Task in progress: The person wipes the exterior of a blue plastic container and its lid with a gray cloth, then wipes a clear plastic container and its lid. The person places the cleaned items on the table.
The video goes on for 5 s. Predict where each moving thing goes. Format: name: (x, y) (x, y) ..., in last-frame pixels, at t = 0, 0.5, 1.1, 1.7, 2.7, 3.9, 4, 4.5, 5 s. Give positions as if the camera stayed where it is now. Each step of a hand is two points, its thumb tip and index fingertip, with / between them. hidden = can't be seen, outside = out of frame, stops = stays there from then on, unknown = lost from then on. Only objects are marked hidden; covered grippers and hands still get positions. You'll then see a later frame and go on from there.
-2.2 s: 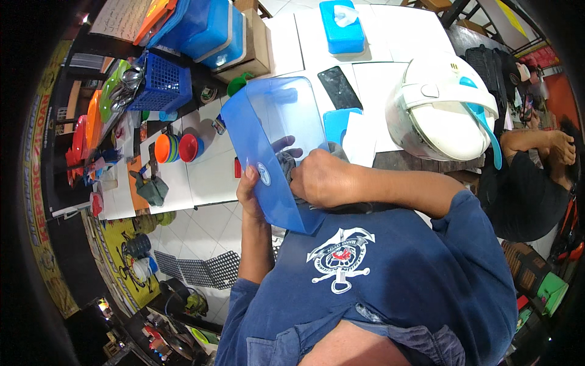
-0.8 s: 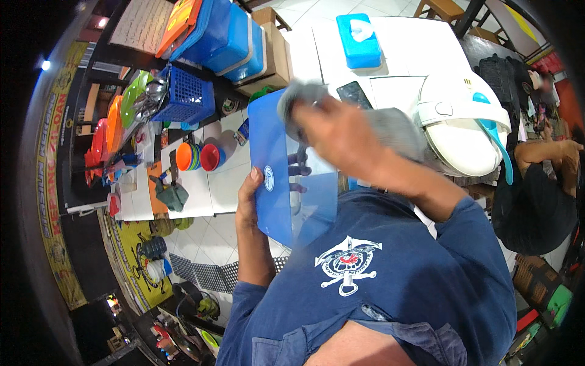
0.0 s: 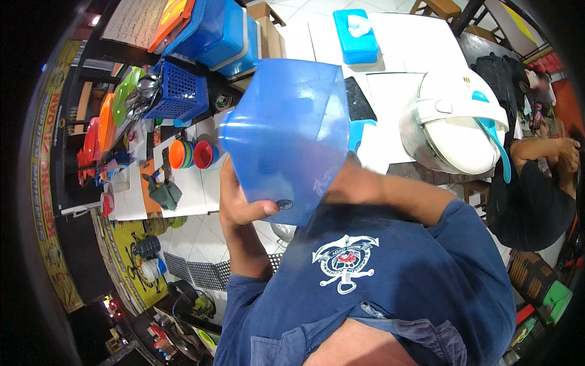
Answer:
translucent blue plastic container: (288, 142) (123, 162) (186, 183) (232, 155) (220, 176) (313, 147) (313, 146) (310, 147) (306, 145)
gray cloth: (317, 173) (305, 206) (322, 174) (317, 179) (294, 212) (268, 223) stops
stack of white tissues: (373, 148) (373, 148) (373, 148) (373, 148) (373, 148) (375, 150) (376, 149) (379, 156) (333, 134)
left hand: (262, 207)/(249, 144) (173, 203)/(111, 158) (154, 214)/(170, 139) (261, 199)/(214, 162) (231, 193)/(209, 167) (288, 146)/(302, 146) (286, 146)/(298, 146) (295, 150)/(290, 146) (295, 149)/(289, 145)
right hand: (286, 174)/(269, 147) (325, 212)/(303, 212) (314, 206)/(301, 201) (315, 166)/(310, 158) (298, 237)/(294, 228) (367, 167)/(393, 145) (367, 166)/(396, 144) (376, 168)/(395, 154) (327, 148)/(332, 130)

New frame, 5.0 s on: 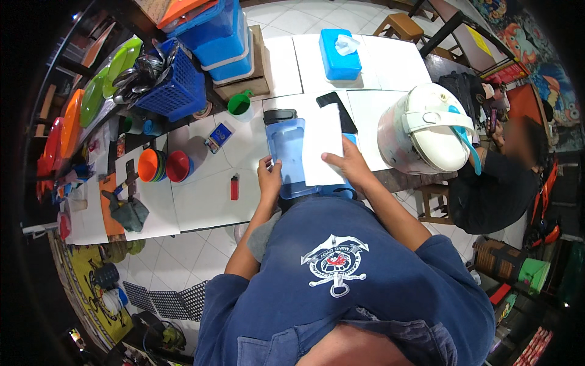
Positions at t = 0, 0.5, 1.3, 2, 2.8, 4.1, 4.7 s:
translucent blue plastic container: (289, 157) (294, 159) (293, 158) (303, 157) (303, 152) (299, 137) (298, 141)
stack of white tissues: (323, 145) (295, 160) (293, 159) hidden hidden hidden hidden
blue lid with oval slot: (342, 178) (337, 163) (339, 147) (291, 151) (289, 146) (276, 115) (286, 116)
left hand: (278, 161)/(270, 157) (281, 164)/(267, 154) (272, 161)/(277, 162) (289, 163)/(285, 159) (299, 161)/(282, 152) (289, 151)/(280, 122) (288, 154)/(281, 129)
right hand: (324, 155)/(325, 140) (344, 168)/(357, 152) (356, 156)/(362, 131) (315, 152)/(318, 129) (313, 149)/(315, 125) (317, 141)/(326, 103) unknown

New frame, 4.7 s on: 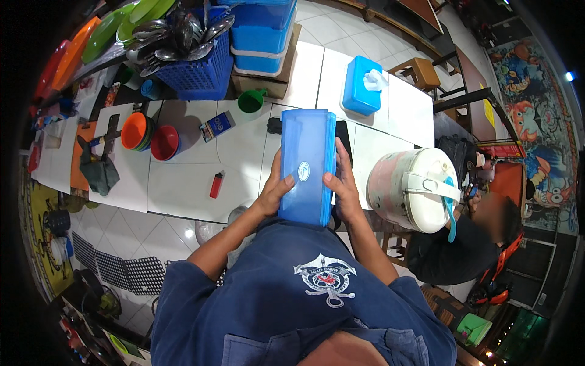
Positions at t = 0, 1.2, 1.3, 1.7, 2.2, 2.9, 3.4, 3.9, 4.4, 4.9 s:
translucent blue plastic container: (303, 167) (300, 159) (299, 159) (299, 159) (303, 158) (288, 150) (320, 81) (307, 75) stops
blue lid with oval slot: (329, 167) (322, 158) (324, 158) (322, 158) (326, 156) (315, 152) (325, 72) (313, 68) stops
opaque bright blue tissue box: (363, 85) (363, 85) (363, 85) (363, 85) (363, 85) (363, 85) (363, 85) (363, 85) (366, 85) (319, 111)
left hand: (293, 179)/(289, 146) (289, 167)/(287, 141) (288, 167)/(287, 141) (290, 167)/(287, 141) (294, 169)/(289, 140) (269, 157)/(282, 154) (255, 175)/(252, 160) (252, 181)/(251, 169) (255, 176)/(254, 174) (263, 176)/(265, 163)

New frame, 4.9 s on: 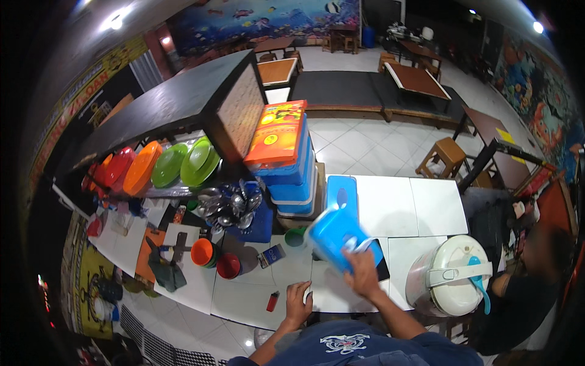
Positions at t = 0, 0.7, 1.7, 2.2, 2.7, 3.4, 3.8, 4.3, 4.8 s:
gray cloth: hidden hidden (296, 351) (348, 291) (363, 288) (365, 289) (357, 287) (356, 292) (356, 293)
opaque bright blue tissue box: (345, 240) (329, 295) (318, 284) (313, 286) (328, 301) (328, 300) (326, 309) outside (332, 313)
left hand: (309, 294)/(309, 285) (333, 312)/(337, 299) (331, 298)/(326, 282) (315, 298)/(304, 281) (333, 314)/(320, 290) (335, 312)/(320, 290) (325, 308)/(318, 291) outside (328, 304)/(322, 288)
right hand: (348, 271)/(346, 249) (340, 316)/(332, 308) (297, 355)/(290, 344) (341, 265)/(343, 258) (327, 285)/(327, 276) (329, 288)/(333, 278) (334, 268)/(337, 268) (336, 272)/(339, 270) (339, 266)/(342, 268)

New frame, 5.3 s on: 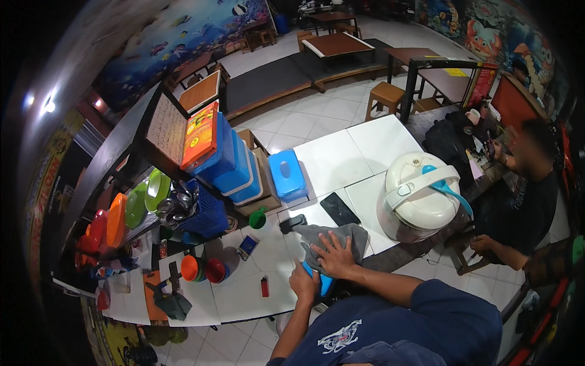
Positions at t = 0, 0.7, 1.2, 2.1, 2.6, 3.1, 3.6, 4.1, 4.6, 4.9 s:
gray cloth: (334, 243) (336, 241) (327, 243) (331, 235) (330, 239) (328, 246) (320, 252) (319, 255) (319, 240) (326, 239)
opaque bright blue tissue box: (320, 276) (326, 275) (322, 268) (325, 270) (327, 267) (311, 252) (321, 269) (319, 270) (321, 263) (323, 263)
left hand: (314, 271)/(296, 258) (315, 271)/(304, 268) (315, 266)/(301, 262) (319, 271)/(305, 266) (323, 270)/(309, 267) (308, 261)/(306, 260) (315, 266)/(316, 266) (317, 274)/(318, 276) (321, 270)/(322, 271) (324, 271)/(317, 275)
right hand: (319, 260)/(313, 246) (311, 257)/(307, 242) (306, 230)/(311, 226) (318, 245)/(317, 236) (312, 230)/(318, 225) (319, 249)/(318, 236) (294, 237)/(291, 227) (327, 258)/(317, 251) (310, 228)/(304, 222) (324, 237)/(317, 224)

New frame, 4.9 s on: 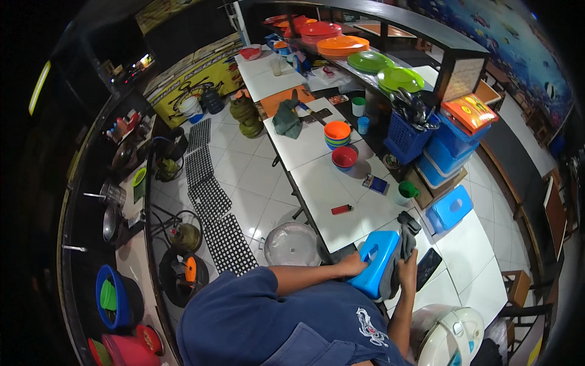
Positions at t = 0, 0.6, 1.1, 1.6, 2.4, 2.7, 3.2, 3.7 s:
gray cloth: (399, 261) (391, 275) (398, 264) (389, 288) (406, 264) (402, 293) (387, 296) (376, 307)
opaque bright blue tissue box: (375, 262) (368, 262) (370, 263) (367, 261) (370, 255) (366, 272) (363, 277) (364, 278)
left hand: (367, 265)/(360, 258) (360, 265)/(348, 255) (361, 264)/(350, 253) (357, 264)/(348, 254) (353, 247)/(360, 233) (351, 254)/(363, 247) (352, 259)/(363, 254) (353, 261)/(364, 256)
right hand: (403, 259)/(412, 249) (393, 270)/(399, 262) (403, 254)/(414, 251) (384, 299)/(389, 292) (410, 263)/(413, 257) (409, 295)/(409, 283) (396, 279)/(400, 277) (378, 305)/(384, 304)

